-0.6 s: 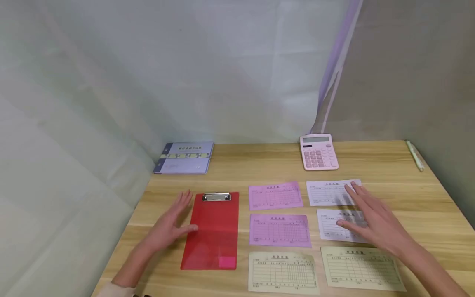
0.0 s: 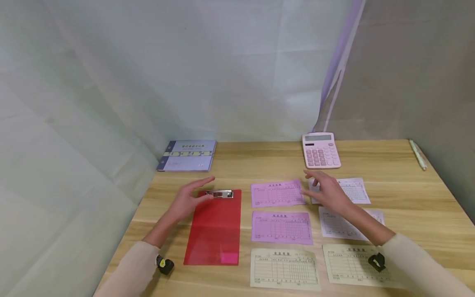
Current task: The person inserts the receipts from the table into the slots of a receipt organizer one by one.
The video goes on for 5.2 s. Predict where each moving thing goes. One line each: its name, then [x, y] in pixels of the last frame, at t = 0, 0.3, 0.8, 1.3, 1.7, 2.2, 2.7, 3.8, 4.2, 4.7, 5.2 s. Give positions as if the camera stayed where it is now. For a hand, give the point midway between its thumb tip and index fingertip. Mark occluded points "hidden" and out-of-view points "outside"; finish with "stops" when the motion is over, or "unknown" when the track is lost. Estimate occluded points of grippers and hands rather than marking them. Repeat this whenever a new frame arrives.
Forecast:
pink receipt: [278, 194] [278, 194] [277, 195] [277, 193] [269, 191] [246, 199] [225, 218] [217, 211] [218, 208] stops
left hand: [205, 189] [212, 192] [214, 195] stops
right hand: [296, 182] [290, 181] [287, 182] [286, 177] [277, 173] [255, 179] [234, 198] [229, 198] stops

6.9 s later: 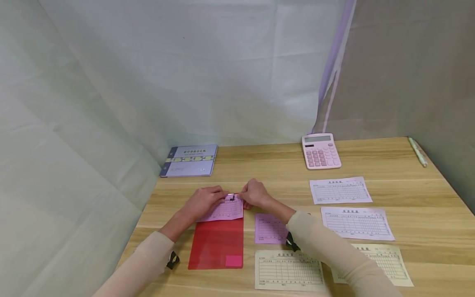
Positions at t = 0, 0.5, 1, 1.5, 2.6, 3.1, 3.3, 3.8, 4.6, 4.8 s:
pink receipt: [274, 229] [274, 229] [274, 229] [274, 229] [286, 230] [279, 226] [268, 222] [237, 221] [222, 219] [222, 219]
right hand: [231, 200] [230, 199] [245, 179] [278, 199] [296, 218] [290, 211] [279, 205] [246, 202] [229, 200] [229, 201]

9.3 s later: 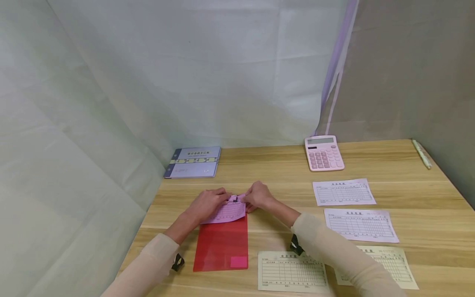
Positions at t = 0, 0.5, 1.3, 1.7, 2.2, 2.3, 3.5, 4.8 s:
pale yellow receipt: [293, 271] [293, 271] [293, 271] [293, 271] [293, 271] [293, 271] [289, 262] [251, 221]
right hand: [234, 201] [234, 201] [235, 202] [252, 195] [290, 218] [298, 230] [299, 248] [262, 211]

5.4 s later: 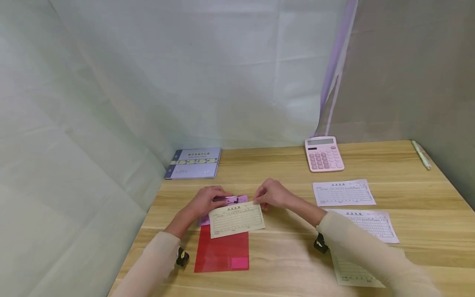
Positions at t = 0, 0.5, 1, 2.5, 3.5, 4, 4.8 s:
pale yellow receipt: [237, 219] [227, 219] [227, 219] [227, 213] stops
right hand: [247, 204] [235, 202] stops

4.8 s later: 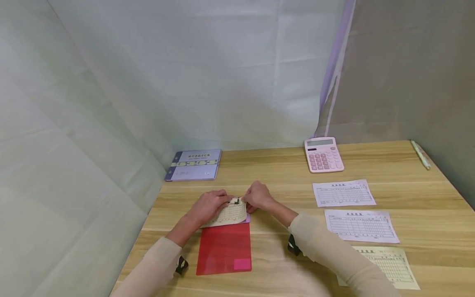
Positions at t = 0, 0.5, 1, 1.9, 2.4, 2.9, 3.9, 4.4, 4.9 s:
white receipt: [344, 193] [344, 193] [344, 193] [344, 193] [344, 193] [344, 193] [344, 193] [344, 194] [304, 188]
right hand: [235, 202] [238, 198] [237, 205] [240, 204] [277, 176] [342, 166] [355, 182] [353, 179] [314, 170]

